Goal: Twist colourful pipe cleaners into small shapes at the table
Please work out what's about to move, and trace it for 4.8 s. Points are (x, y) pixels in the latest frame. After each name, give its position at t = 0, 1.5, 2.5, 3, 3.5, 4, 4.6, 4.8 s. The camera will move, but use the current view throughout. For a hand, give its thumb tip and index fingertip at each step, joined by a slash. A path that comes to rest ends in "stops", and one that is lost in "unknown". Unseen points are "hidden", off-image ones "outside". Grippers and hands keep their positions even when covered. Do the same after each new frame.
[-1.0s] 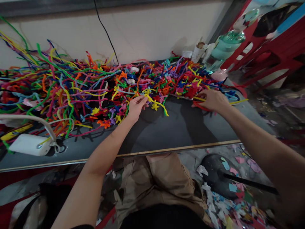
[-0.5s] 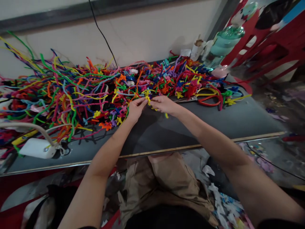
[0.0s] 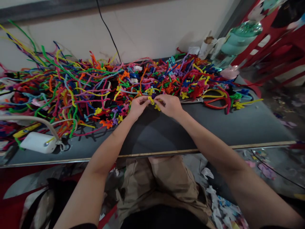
left hand: (152, 101)/(151, 99) (152, 99)/(150, 106) (156, 103)/(154, 108) (153, 99)/(153, 105) (152, 105)/(152, 105) (153, 102)/(152, 104) (153, 99)/(151, 102) (155, 104)/(152, 107)
right hand: (155, 102)/(153, 102) (159, 98)/(156, 97) (157, 103)/(150, 104) (154, 101)/(153, 106) (155, 105)/(154, 108) (155, 102)/(152, 102) (154, 101)/(153, 103) (153, 105)/(154, 107)

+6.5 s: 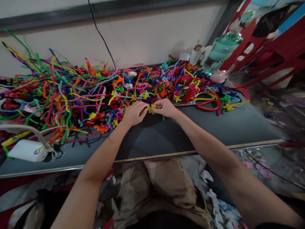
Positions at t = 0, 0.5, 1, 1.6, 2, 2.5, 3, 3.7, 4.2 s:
right hand: (150, 110)/(152, 112) (150, 110)/(151, 111) (147, 107)/(150, 110) (149, 104)/(151, 113) (147, 105)/(154, 113) (149, 103)/(154, 110) (157, 99)/(154, 99) (153, 105)/(148, 106) (151, 107)/(148, 109)

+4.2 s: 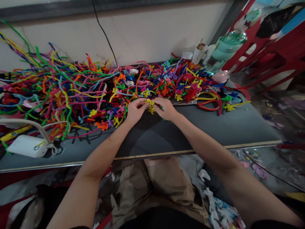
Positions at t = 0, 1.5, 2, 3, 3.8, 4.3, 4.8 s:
left hand: (150, 104)/(148, 102) (153, 106)/(150, 106) (147, 103)/(150, 101) (146, 106)/(148, 106) (147, 110)/(151, 109) (146, 106)/(145, 109) (147, 105)/(146, 107)
right hand: (152, 105)/(149, 107) (151, 108)/(153, 110) (148, 102)/(150, 106) (148, 106)/(151, 110) (151, 113)/(153, 114) (148, 108)/(149, 109) (146, 107)/(149, 110)

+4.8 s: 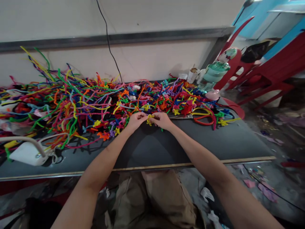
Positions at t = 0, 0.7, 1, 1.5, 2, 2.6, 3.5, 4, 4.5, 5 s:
left hand: (148, 118)/(147, 119) (149, 119)/(148, 122) (149, 121)/(147, 124) (150, 116)/(149, 119) (145, 118)/(148, 117) (148, 116)/(148, 119) (150, 116)/(149, 116) (151, 116)/(150, 117) (144, 109)/(153, 118) (145, 111)/(154, 125)
right hand: (147, 119)/(150, 122) (147, 120)/(150, 122) (146, 121)/(150, 122) (147, 118)/(151, 120) (148, 118)/(152, 121) (148, 117)/(153, 120) (148, 116)/(151, 119) (150, 113)/(152, 118) (150, 114)/(152, 120) (149, 119)/(153, 122)

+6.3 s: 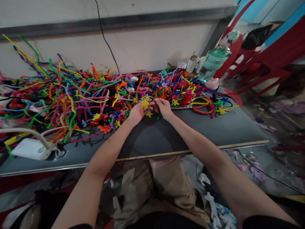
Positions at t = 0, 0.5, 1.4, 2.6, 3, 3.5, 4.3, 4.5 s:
left hand: (143, 102)/(152, 101) (141, 101)/(151, 99) (147, 106)/(147, 107) (149, 105)/(149, 108) (151, 106)/(151, 107) (152, 108)/(151, 108) (149, 107)/(148, 108) (148, 107)/(148, 108)
right hand: (153, 100)/(152, 104) (150, 106)/(146, 103) (148, 108)/(146, 106) (149, 107)/(148, 106) (150, 106)/(149, 106) stops

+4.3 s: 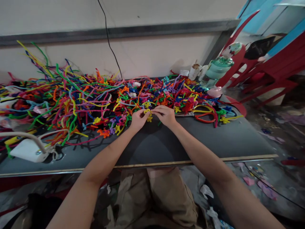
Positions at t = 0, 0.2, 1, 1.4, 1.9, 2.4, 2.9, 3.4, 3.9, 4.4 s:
left hand: (151, 112)/(150, 113) (150, 113)/(150, 114) (149, 113)/(148, 115) (150, 111)/(149, 112) (150, 113)/(148, 113) (150, 113)/(150, 114) (151, 113)/(150, 110) (149, 112)/(149, 111) (150, 112)/(149, 114) (151, 116)/(149, 120)

